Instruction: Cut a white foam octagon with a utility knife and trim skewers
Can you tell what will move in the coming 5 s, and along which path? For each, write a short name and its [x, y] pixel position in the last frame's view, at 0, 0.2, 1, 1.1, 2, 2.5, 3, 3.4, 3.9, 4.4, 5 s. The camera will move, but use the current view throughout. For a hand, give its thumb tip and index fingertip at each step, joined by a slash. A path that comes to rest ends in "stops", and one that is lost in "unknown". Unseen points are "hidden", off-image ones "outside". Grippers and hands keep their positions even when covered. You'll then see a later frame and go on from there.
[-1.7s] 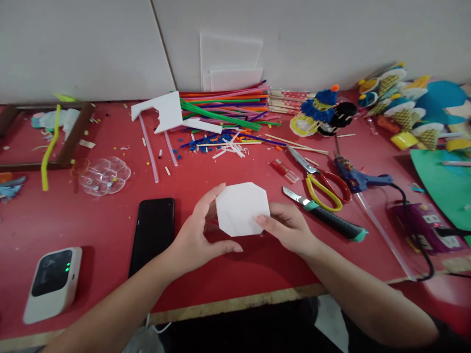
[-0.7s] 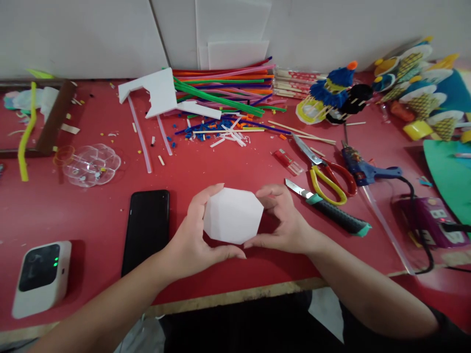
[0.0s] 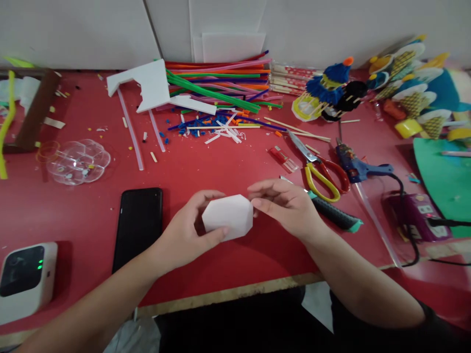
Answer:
white foam octagon: [227, 218] [231, 214] [226, 199] [221, 220] [230, 221] stops
black and green utility knife: [324, 207] [324, 207] [324, 207] [324, 207] [291, 223] [265, 213] [266, 213] [267, 216] [267, 216] [278, 223] [285, 225]
left hand: [229, 227]/[220, 199] [228, 222]/[222, 191] [214, 202]/[203, 172] [220, 208]/[211, 179] [238, 243]/[243, 223] [234, 242]/[240, 222] [233, 241]/[239, 222] [236, 243]/[239, 222] stops
right hand: [250, 203]/[249, 192] [255, 193]/[251, 193] [241, 216]/[244, 221] [239, 229]/[246, 231] [284, 218]/[265, 203] [267, 222]/[240, 204] [275, 225]/[242, 207] [273, 225]/[241, 207] [272, 224]/[240, 206] [284, 234]/[251, 216] [285, 231]/[256, 213]

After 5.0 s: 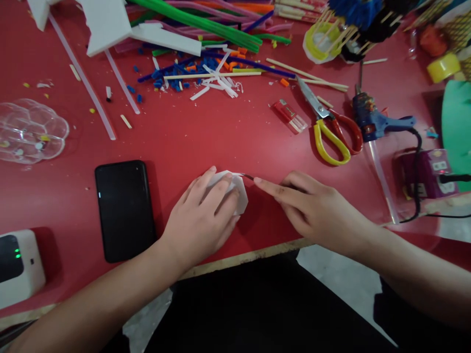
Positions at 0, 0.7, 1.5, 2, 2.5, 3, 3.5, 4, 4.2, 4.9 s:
black and green utility knife: [287, 193] [288, 195] [275, 195] [276, 196] [275, 196] [274, 197] [287, 210] [292, 208] [288, 209] [278, 199]
short white foam offcut: hidden hidden hidden hidden hidden hidden [238, 178] [239, 176] [240, 176] [246, 161]
left hand: [233, 213]/[237, 194] [237, 218]/[238, 190] [241, 215]/[236, 189] [240, 215]/[236, 190] [241, 215]/[236, 190] [237, 216]/[236, 190] [240, 217]/[236, 191] [241, 219]/[219, 190] [238, 217]/[228, 198] [237, 221]/[233, 190]
right hand: [284, 200]/[253, 183] [279, 193]/[259, 165] [266, 199]/[248, 182] [268, 200]/[247, 185] [267, 199]/[245, 184] [268, 202]/[242, 184] [280, 213]/[255, 196] [280, 205]/[262, 184] [275, 205]/[259, 185] [266, 197]/[246, 180]

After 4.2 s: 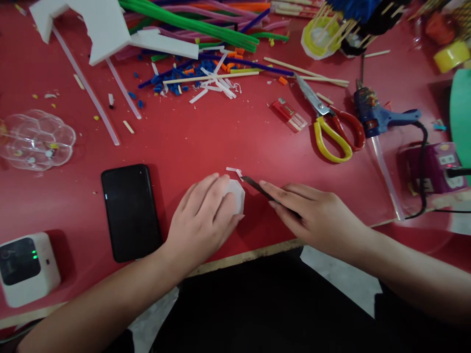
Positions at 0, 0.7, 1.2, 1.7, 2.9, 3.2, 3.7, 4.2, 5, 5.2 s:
black and green utility knife: [287, 208] [278, 198] [278, 198] [278, 199] [273, 198] [280, 204] [285, 204] [282, 208] [276, 202] [276, 202]
short white foam offcut: [240, 176] [246, 161] stops
thin white foam offcut: hidden hidden hidden hidden hidden hidden [218, 164] [210, 167] [203, 178] [203, 178]
left hand: [240, 216]/[229, 197] [239, 220]/[234, 190] [237, 219]/[237, 191] [237, 217]/[237, 190] [238, 217]/[238, 191] [237, 217]/[238, 190] [242, 218]/[222, 182] [232, 215]/[237, 189] stops
right hand: [276, 204]/[259, 184] [267, 196]/[247, 180] [268, 196]/[247, 183] [271, 198]/[248, 184] [267, 200]/[242, 182] [274, 209]/[251, 190] [277, 205]/[257, 186] [276, 204]/[258, 184] [267, 204]/[249, 187] [267, 203]/[249, 186]

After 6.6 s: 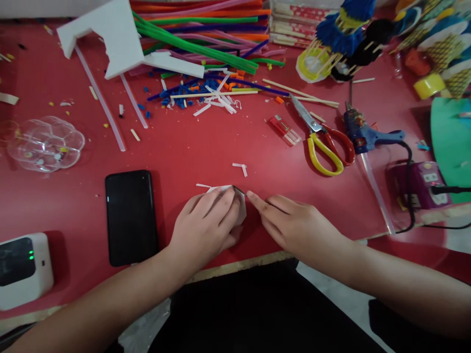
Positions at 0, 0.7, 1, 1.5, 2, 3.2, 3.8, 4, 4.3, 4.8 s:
white foam octagon: [224, 208] [223, 208] [218, 207] [220, 203] [218, 200] [209, 193] [220, 163] [220, 165] [215, 157] [219, 163]
black and green utility knife: [272, 214] [280, 225] [302, 218] [306, 193] [313, 205] stops
thin white foam offcut: [238, 165] [238, 165] [238, 165] [238, 165] [238, 166] [214, 102] hidden hidden hidden hidden
short white foam offcut: [244, 171] [244, 171] [244, 171] [244, 171] [240, 166] [216, 105] hidden hidden hidden hidden
thin white foam offcut: [203, 185] [203, 185] [203, 185] [203, 185] [215, 172] [214, 104] hidden hidden hidden hidden
thin white foam offcut: hidden [239, 190] [252, 193] [252, 193] [240, 165] [216, 106] hidden hidden hidden hidden
left hand: [236, 220]/[238, 200] [235, 219]/[240, 199] [226, 226]/[235, 202] [233, 222]/[225, 203] [228, 219]/[224, 197] [232, 213]/[195, 183] [193, 180]/[177, 146] [197, 182]/[184, 145] [191, 181]/[175, 142] [212, 202]/[183, 144]
right hand: [274, 215]/[245, 200] [278, 228]/[251, 217] [290, 213]/[275, 192] [261, 196]/[254, 190] [239, 167]/[238, 168] [221, 99]/[209, 102] [240, 166]/[239, 143] [244, 165]/[241, 145] [252, 170]/[246, 128] [244, 193]/[238, 130]

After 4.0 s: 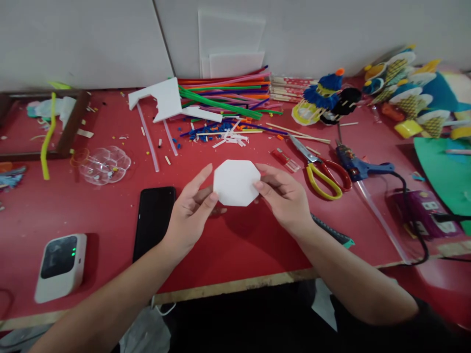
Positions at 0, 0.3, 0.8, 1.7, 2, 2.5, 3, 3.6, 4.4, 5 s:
white foam octagon: [236, 182] [233, 176] [236, 180] [229, 190] [228, 184] [233, 184] [230, 201] [230, 205] [231, 210] [231, 209]
black and green utility knife: [320, 223] [320, 223] [320, 223] [320, 223] [320, 223] [320, 223] [320, 223] [308, 211] [272, 219] [270, 221]
left hand: [218, 194]/[209, 167] [214, 193]/[203, 164] [230, 210]/[210, 166] [222, 201]/[213, 175] [221, 196]/[211, 171] [223, 196]/[213, 168] [223, 211]/[229, 189] [253, 257]/[248, 216] [234, 224]/[243, 210] [232, 223]/[244, 207]
right hand: [255, 183]/[253, 168] [262, 186]/[257, 156] [256, 203]/[251, 157] [248, 191]/[248, 173] [244, 194]/[247, 176] [254, 185]/[255, 174] [257, 195]/[248, 188] [298, 211]/[290, 199] [264, 211]/[246, 196] [263, 213]/[246, 198]

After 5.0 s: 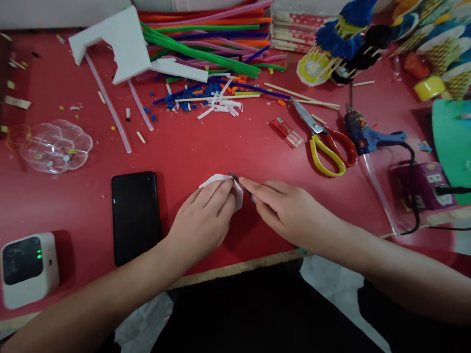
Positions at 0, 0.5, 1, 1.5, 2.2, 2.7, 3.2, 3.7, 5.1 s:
white foam octagon: [221, 195] [221, 195] [221, 195] [221, 195] [221, 195] [222, 195] [221, 195] [236, 207] [228, 209]
black and green utility knife: [266, 209] [265, 209] [265, 207] [263, 207] [262, 212] [269, 218] [277, 234] [291, 230] [276, 213]
thin white foam offcut: hidden hidden hidden hidden hidden hidden [249, 185] [250, 161] [250, 161]
left hand: [223, 211]/[235, 192] [224, 211]/[236, 190] [224, 212]/[236, 190] [225, 213]/[236, 190] [224, 212]/[237, 189] [230, 211]/[238, 190] [233, 212]/[240, 191] [242, 226]/[231, 194] [240, 228]/[245, 203]
right hand: [257, 198]/[238, 182] [257, 200]/[237, 182] [258, 198]/[237, 182] [254, 201]/[236, 183] [259, 209]/[236, 190] [270, 222]/[253, 215] [273, 233]/[255, 208] [285, 224]/[269, 198] [266, 209]/[245, 195]

